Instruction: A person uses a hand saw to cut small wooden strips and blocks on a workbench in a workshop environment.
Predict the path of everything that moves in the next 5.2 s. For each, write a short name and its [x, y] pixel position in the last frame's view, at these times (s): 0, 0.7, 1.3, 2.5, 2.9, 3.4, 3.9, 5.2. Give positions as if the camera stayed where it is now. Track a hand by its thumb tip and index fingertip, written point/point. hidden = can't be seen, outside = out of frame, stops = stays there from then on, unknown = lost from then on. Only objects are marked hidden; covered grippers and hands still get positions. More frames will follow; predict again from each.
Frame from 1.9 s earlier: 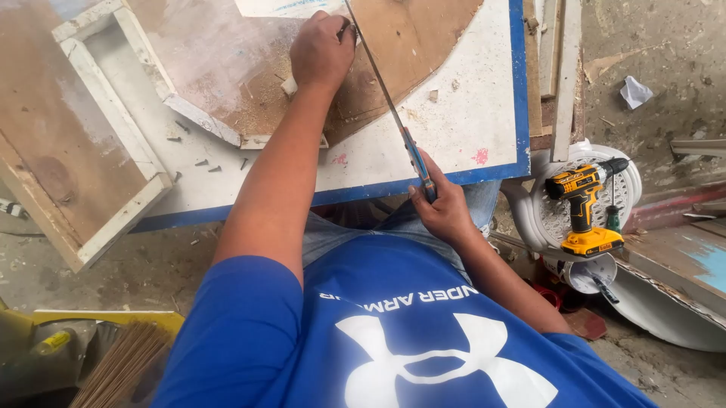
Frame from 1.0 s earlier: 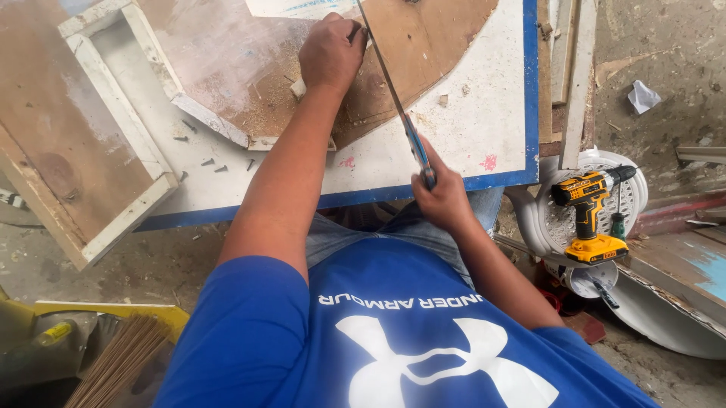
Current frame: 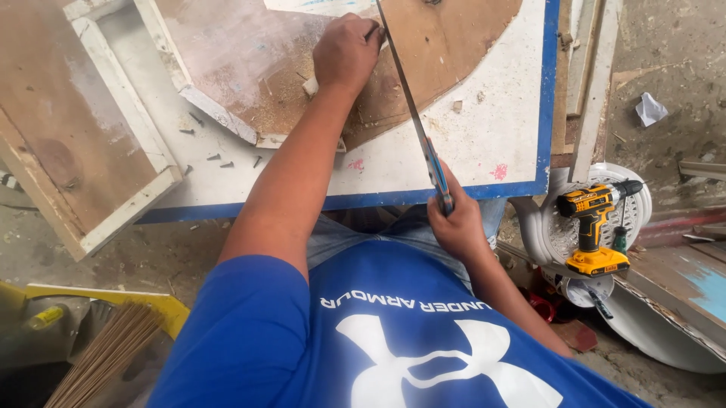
hand saw with blue handle: [415, 119] [414, 102] [411, 95] [404, 82] [466, 72] [468, 82] stops
short white wooden piece: [343, 63] [341, 63] [342, 62] [342, 63] [343, 62] [340, 45] [279, 71] [284, 95]
long white wooden strip: [598, 85] [598, 85] [598, 85] [598, 85] [598, 85] [598, 85] [597, 71] [632, 115]
medium white wooden strip: [580, 57] [580, 57] [580, 57] [580, 57] [580, 57] [580, 57] [580, 57] [584, 76]
left hand: [380, 31]/[376, 41] [379, 30]/[374, 42] [382, 31]/[370, 43] [382, 31]/[370, 43] [373, 27]/[374, 39] [344, 57]/[336, 31] [279, 87]/[270, 71] [266, 101]/[277, 96]
right hand: [433, 199]/[438, 160] [436, 172]/[433, 129] [432, 168]/[431, 122] [422, 153]/[422, 112] [457, 126]/[478, 90] [577, 89]/[608, 71] [564, 99]/[575, 101] [568, 118]/[602, 103]

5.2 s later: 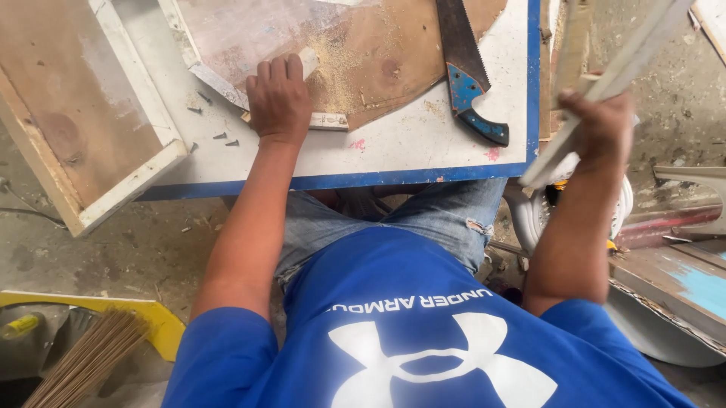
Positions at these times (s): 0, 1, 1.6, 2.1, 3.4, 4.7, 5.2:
short white wooden piece: [297, 68] [300, 66] [302, 65] [303, 66] [364, 32] [330, 34] [369, 66]
long white wooden strip: [618, 77] [411, 86] [411, 86] [411, 86] [392, 77] [372, 92] [381, 104]
medium white wooden strip: [574, 45] [366, 62] [366, 62] [366, 62] [373, 71] [343, 87] [343, 79]
small white wooden offcut block: hidden [437, 96] [473, 112] [566, 86] stops
left hand: [280, 73]/[291, 68] [284, 77]/[293, 68] [283, 76]/[294, 65] [288, 76]/[296, 67] [372, 54]/[354, 31] [339, 64]/[293, 17] [358, 79]/[360, 72]
right hand: [560, 91]/[589, 78] [425, 104]/[457, 82] [480, 126]/[487, 105] [576, 95]/[588, 86] [412, 171]/[415, 137] [409, 172]/[399, 141] [444, 138]/[462, 108]

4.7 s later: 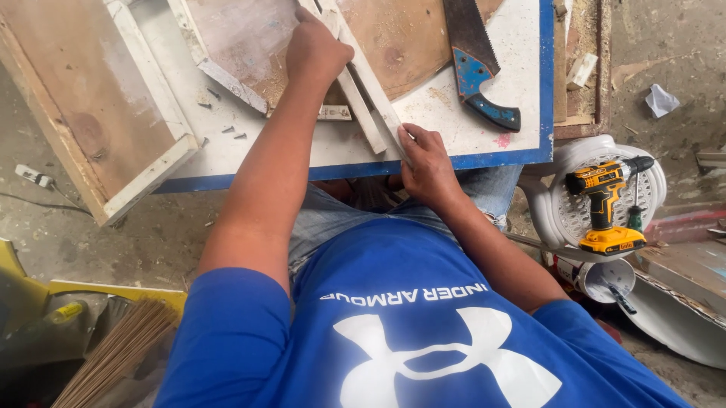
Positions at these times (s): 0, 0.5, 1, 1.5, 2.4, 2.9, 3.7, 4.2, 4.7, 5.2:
hand saw with blue handle: [472, 54] [472, 54] [470, 53] [405, 88] [402, 87] [373, 37] [382, 51] [371, 30] [408, 108] [407, 109]
short white wooden piece: [328, 25] [366, 54] [367, 60] [357, 48] [359, 46] [358, 55] [363, 65] stops
long white wooden strip: [368, 79] [376, 91] [377, 92] [372, 85] [362, 67] stops
medium white wooden strip: [344, 77] [340, 68] [339, 70] [336, 70] [335, 63] stops
left hand: [338, 54]/[292, 10] [356, 68]/[357, 61] [383, 70]/[356, 57] [358, 62]/[348, 50] [371, 44]/[352, 51] [359, 61]/[354, 55] [363, 70]/[363, 65] [375, 75]/[363, 64] stops
right hand: [410, 161]/[399, 129] [446, 125]/[463, 92] [476, 103]/[481, 70] [426, 160]/[435, 122] [444, 174]/[449, 140] [404, 107]/[401, 72] [406, 127]/[411, 94] [399, 125]/[408, 90] [436, 191]/[440, 154] [433, 201]/[438, 163]

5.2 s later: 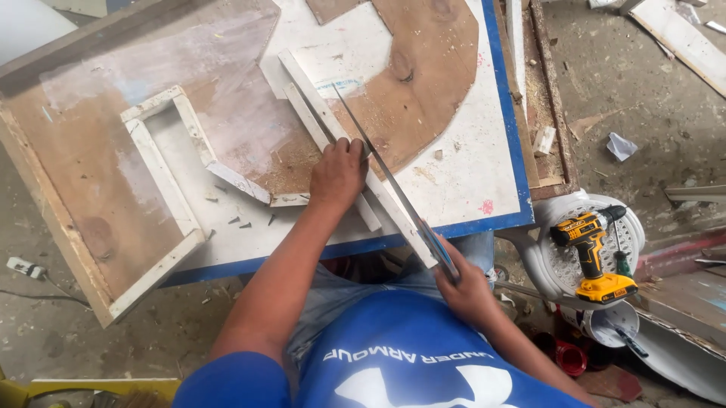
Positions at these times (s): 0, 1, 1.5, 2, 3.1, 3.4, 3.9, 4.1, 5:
hand saw with blue handle: [399, 193] [371, 141] [406, 195] [393, 175] [359, 128] [350, 115] [343, 111] [350, 125] [359, 132]
short white wooden piece: [358, 154] [356, 154] [357, 154] [356, 153] [355, 152] [351, 144] [346, 140] [350, 152] [353, 155]
left hand: [367, 163]/[356, 155] [365, 161]/[359, 153] [358, 163]/[357, 153] [364, 161]/[357, 155] [364, 158]/[358, 154] [362, 152]/[353, 143] [355, 147]/[346, 140] [359, 159]/[349, 151] [363, 163]/[353, 155]
right hand: [434, 274]/[433, 238] [409, 212]/[412, 182] [443, 270]/[443, 236] [427, 253]/[428, 220] [396, 203]/[397, 171] [391, 189]/[389, 158] [391, 183]/[386, 151] [396, 192]/[390, 161] [395, 193]/[394, 164]

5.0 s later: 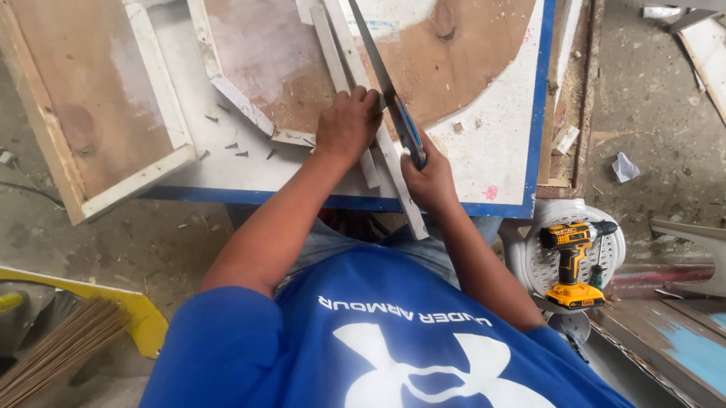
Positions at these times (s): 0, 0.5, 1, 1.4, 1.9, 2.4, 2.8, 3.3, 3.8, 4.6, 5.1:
hand saw with blue handle: [385, 82] [393, 107] [425, 187] [385, 92] [385, 83] [419, 173] [394, 110] [378, 72] [407, 149] [404, 112] [405, 107]
left hand: [380, 118]/[372, 106] [379, 115]/[372, 105] [364, 113]/[373, 108] [379, 118]/[371, 111] [382, 117]/[373, 110] [360, 115]/[370, 105] [378, 118]/[370, 110] [379, 117]/[371, 111] [370, 109]/[370, 104] [379, 114]/[369, 100] [376, 105]/[368, 102]
right hand: [406, 157]/[412, 126] [419, 192]/[426, 158] [450, 268]/[453, 233] [410, 184]/[415, 149] [405, 170]/[409, 137] [442, 250]/[445, 216] [417, 203]/[423, 167] [405, 158]/[409, 128] [430, 230]/[435, 198] [443, 182]/[427, 162] [439, 175]/[433, 150]

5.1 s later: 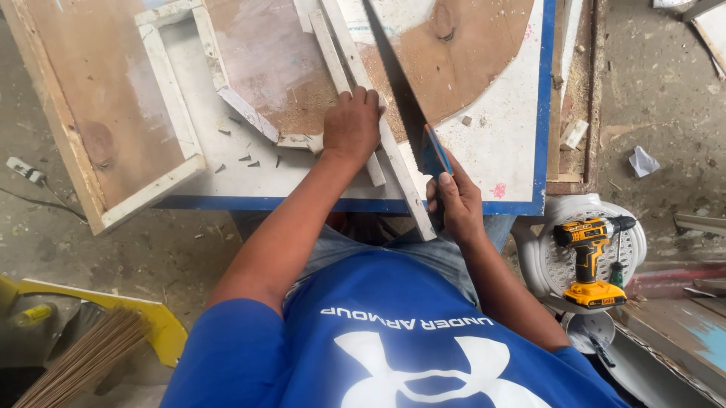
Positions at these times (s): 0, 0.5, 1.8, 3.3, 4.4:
hand saw with blue handle: [408, 108] [396, 110] [390, 85] [412, 148] [400, 109]
short white wooden piece: [370, 111] [361, 115] [357, 117] [355, 118] [349, 118]
right hand: [445, 174]/[438, 149] [419, 187]/[426, 155] [412, 159]/[414, 127] [436, 233]/[438, 200] [422, 178]/[422, 146]

